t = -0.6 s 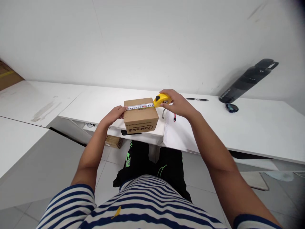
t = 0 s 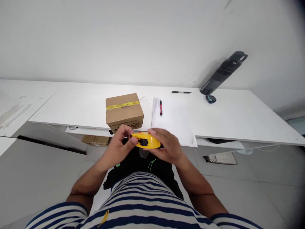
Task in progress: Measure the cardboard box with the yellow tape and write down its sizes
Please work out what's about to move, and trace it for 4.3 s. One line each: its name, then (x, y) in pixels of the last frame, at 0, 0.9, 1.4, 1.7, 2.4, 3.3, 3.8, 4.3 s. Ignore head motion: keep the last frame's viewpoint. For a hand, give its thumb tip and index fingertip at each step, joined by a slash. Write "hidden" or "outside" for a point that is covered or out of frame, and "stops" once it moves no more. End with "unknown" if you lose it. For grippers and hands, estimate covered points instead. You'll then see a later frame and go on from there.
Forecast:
yellow tape measure: (146, 141) (157, 124) (158, 124) (158, 124) stops
red and black pen: (161, 107) (160, 91) (172, 100) (172, 99) (173, 98) (175, 98) (174, 98) (161, 110)
left hand: (135, 137)/(132, 135) (164, 127)/(160, 122) (164, 126)/(161, 122) (164, 126)/(161, 122) (164, 126)/(161, 122) (164, 126)/(160, 122) (166, 127)/(160, 123) (166, 131)/(158, 127)
right hand: (145, 147)/(151, 128) (159, 98)/(159, 98) (161, 98)/(165, 104) (162, 101)/(165, 104) (163, 101)/(167, 104) (164, 101)/(167, 105) (164, 101)/(166, 105) (166, 102)/(169, 91)

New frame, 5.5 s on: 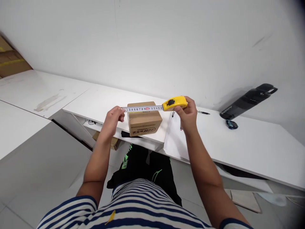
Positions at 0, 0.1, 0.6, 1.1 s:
yellow tape measure: (175, 103) (176, 99) (166, 103) (151, 130)
left hand: (125, 109)/(121, 115) (122, 109)/(119, 114) (132, 110)/(127, 116) (139, 92)/(138, 98)
right hand: (176, 105)/(180, 95) (175, 101)/(177, 94) (166, 104)/(167, 101) (146, 132)/(149, 120)

